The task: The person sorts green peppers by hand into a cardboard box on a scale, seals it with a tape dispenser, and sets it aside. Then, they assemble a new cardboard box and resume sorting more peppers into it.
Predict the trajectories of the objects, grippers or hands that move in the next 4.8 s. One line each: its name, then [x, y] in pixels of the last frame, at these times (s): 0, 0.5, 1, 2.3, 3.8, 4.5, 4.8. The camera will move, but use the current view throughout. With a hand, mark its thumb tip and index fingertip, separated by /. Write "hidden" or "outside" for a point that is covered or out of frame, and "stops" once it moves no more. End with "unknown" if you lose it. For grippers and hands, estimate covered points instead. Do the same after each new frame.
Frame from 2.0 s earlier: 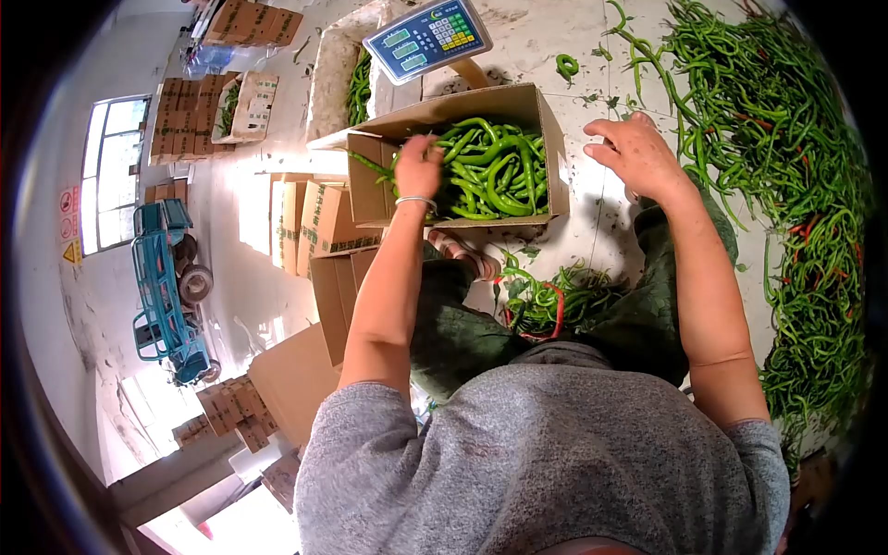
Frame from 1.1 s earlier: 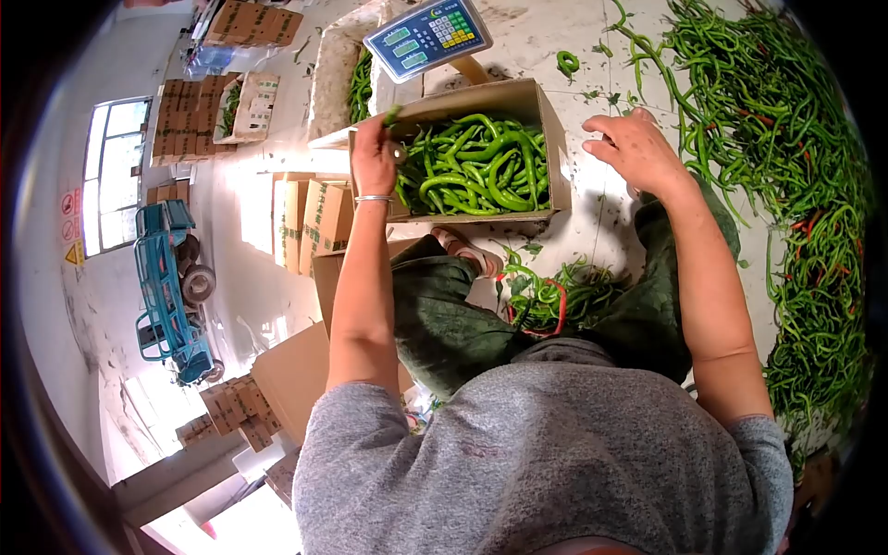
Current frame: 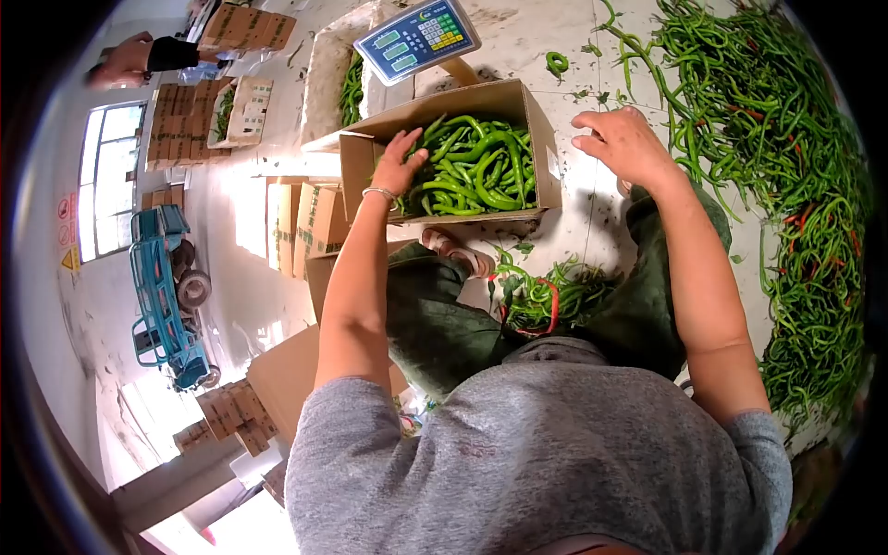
long hooked green pepper: hidden hidden hidden [392, 148] [394, 122] hidden hidden
left hand: [425, 155]/[418, 129] [457, 207]/[468, 170] [432, 175]/[418, 144] [428, 216]/[421, 216] [408, 213]/[405, 205] [291, 193]/[295, 187] [273, 203]/[277, 194]
right hand: [581, 142]/[581, 126] [573, 177]/[573, 159] [543, 211]/[553, 193] [423, 164]/[432, 164] [392, 139]/[394, 152] [429, 150]/[434, 135] [431, 155]/[437, 138]

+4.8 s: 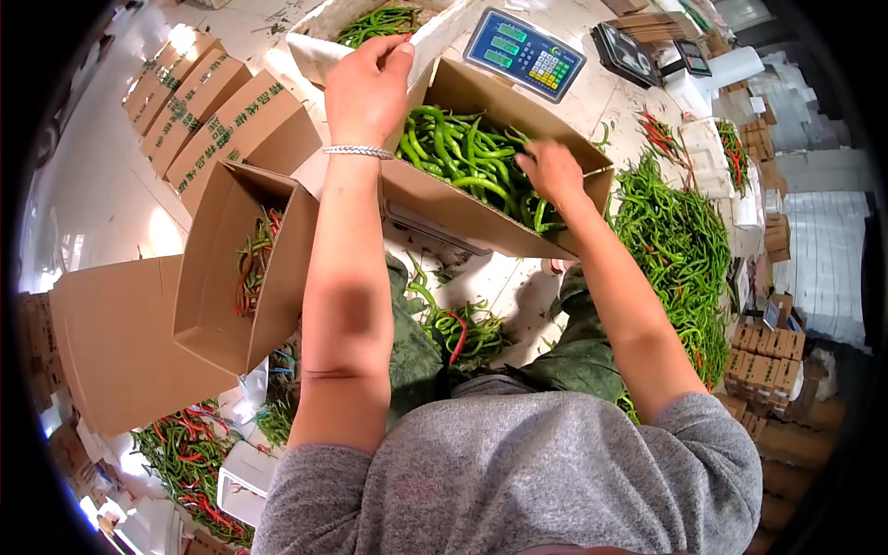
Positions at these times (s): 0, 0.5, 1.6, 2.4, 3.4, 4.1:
thick green pepper: [527, 144] [444, 103] hidden hidden hidden hidden
curved green pepper: hidden hidden hidden [526, 181] [489, 143] [464, 141]
left hand: [407, 49]/[400, 44] [414, 45]/[406, 39] [472, 60]/[466, 56] [464, 59]/[457, 51] [478, 60]/[470, 55] [475, 60]/[467, 58]
right hand: [520, 159]/[528, 150] [448, 119]/[451, 102] [532, 204]/[530, 167] [532, 185]/[525, 172] [514, 156]/[516, 150] [480, 153]/[480, 143]

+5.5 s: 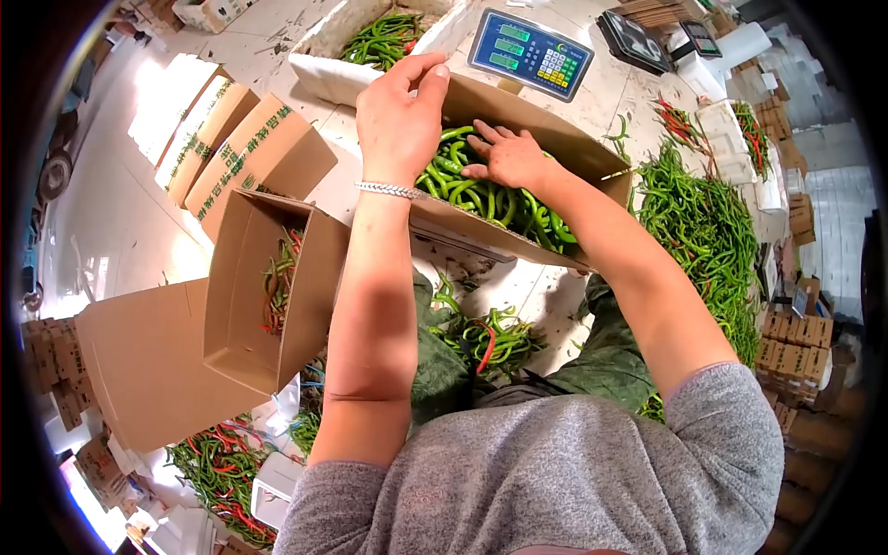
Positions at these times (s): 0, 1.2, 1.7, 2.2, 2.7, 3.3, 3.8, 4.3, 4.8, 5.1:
long thin green pepper: hidden [556, 114] [543, 151] [540, 149] [564, 164] stops
long arched light green pepper: hidden hidden hidden hidden hidden hidden hidden [518, 154] [561, 158] [532, 185]
left hand: [442, 68]/[440, 61] [461, 72]/[455, 63] [472, 72]/[465, 64] [455, 67]/[453, 59] [449, 68]/[447, 60] [430, 116]/[399, 106] [480, 186]/[458, 173] [488, 184]/[454, 175] [486, 182]/[478, 151] [489, 185]/[477, 161]
right hand: [468, 173]/[474, 139] [593, 159]/[598, 158] [579, 181]/[575, 178] [577, 171]/[578, 176] [433, 180]/[441, 138] [647, 197]/[645, 189] [600, 217]/[604, 211] [511, 152]/[516, 162] [572, 185]/[573, 176] [542, 217]/[556, 213]

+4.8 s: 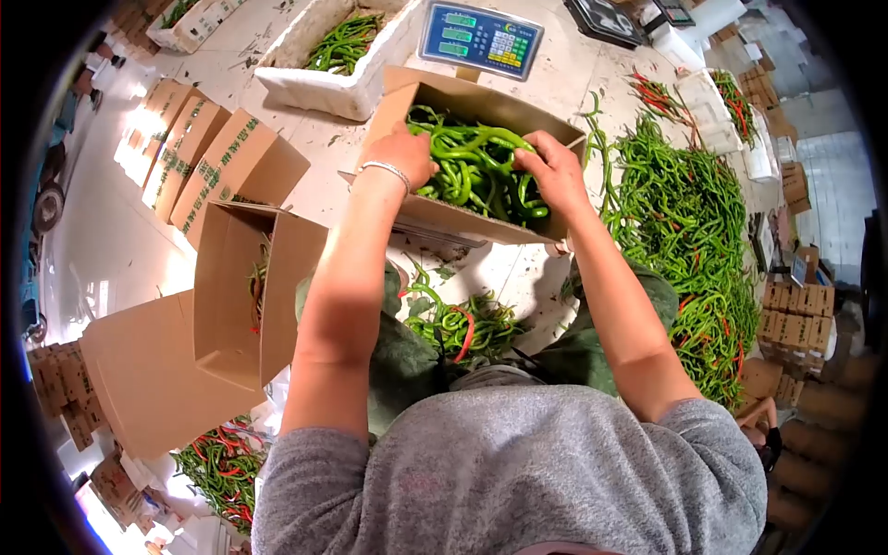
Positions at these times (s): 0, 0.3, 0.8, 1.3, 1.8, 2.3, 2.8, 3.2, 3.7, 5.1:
long arched light green pepper: [499, 135] [480, 165] [485, 169] [491, 149] [479, 160] [486, 156] [482, 143] [494, 150] [483, 154] hidden
left hand: [429, 167]/[421, 139] [432, 170]/[422, 148] [439, 166]/[420, 157] [435, 168]/[457, 123] [413, 169]/[417, 163] [431, 189]/[445, 150] [423, 184]/[418, 162] [422, 180]/[413, 151] [423, 174]/[416, 143] [391, 147]/[377, 147]
right hand: [513, 160]/[516, 151] [492, 195]/[509, 190] [504, 200]/[514, 195] [500, 179]/[517, 172] [499, 210]/[515, 196] [502, 197]/[511, 195] [504, 194]/[518, 200] [503, 206]/[515, 203] [489, 199]/[504, 168] [571, 213]/[573, 193]

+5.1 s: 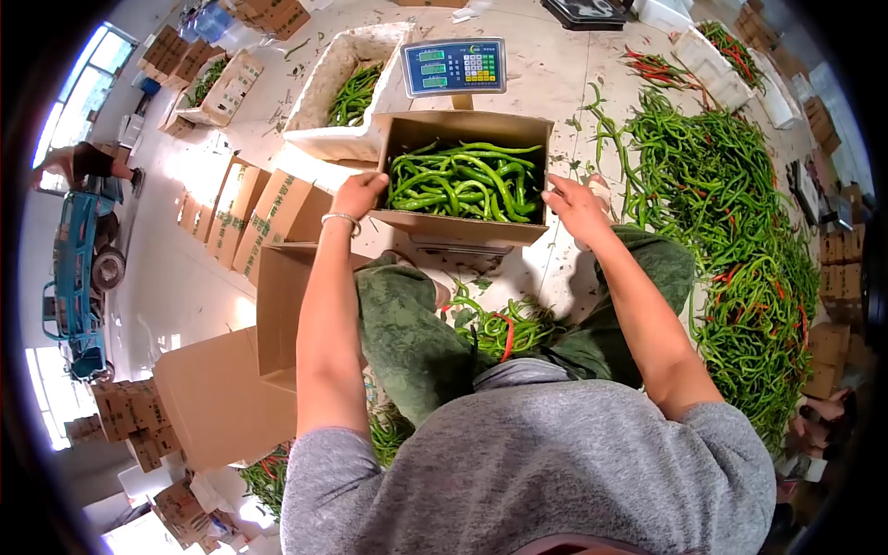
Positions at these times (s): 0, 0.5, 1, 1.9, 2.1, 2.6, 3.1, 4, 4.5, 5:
left hand: [385, 178]/[379, 180] [429, 189]/[414, 176] [428, 155]/[418, 148] [454, 165]/[430, 140] [486, 190]/[469, 159] [486, 191]/[472, 159] [476, 175]/[453, 149] [471, 167]/[444, 143] [462, 173]/[451, 155] [464, 173]/[456, 153]
right hand: [547, 195]/[549, 177] [488, 209]/[511, 203] [503, 182]/[513, 183] [496, 188]/[481, 169] [496, 192]/[482, 173] [498, 189]/[486, 170] [497, 187]/[486, 169] [488, 161]/[487, 128] [489, 198]/[484, 164] [491, 187]/[488, 160]

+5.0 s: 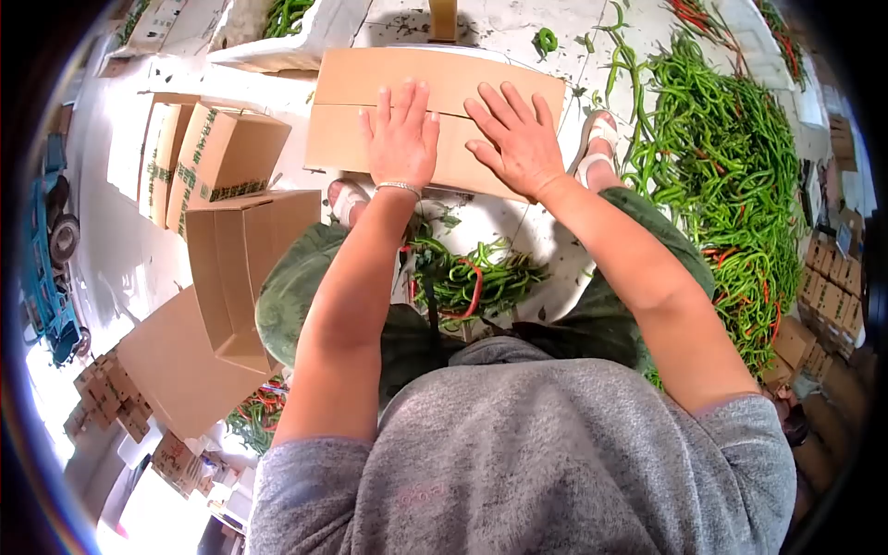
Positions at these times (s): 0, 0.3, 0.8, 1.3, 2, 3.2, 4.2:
cardboard box of green peppers: [436, 119] [437, 122] [436, 121] [435, 118] [470, 123] [423, 88] [430, 122]
yellow tape dispenser: hidden hidden hidden hidden [607, 372] [594, 359] [635, 141]
left hand: [435, 115]/[424, 83] [431, 113]/[426, 86] [426, 111]/[426, 85] [420, 109]/[426, 87] [432, 107]/[432, 84] [404, 101]/[375, 76] [412, 138]/[422, 90]
right hand: [474, 141]/[473, 101] [480, 144]/[476, 110] [478, 113]/[483, 72] [469, 122]/[457, 86] [608, 338]/[606, 336] [584, 363]/[586, 368] [610, 149]/[651, 94]

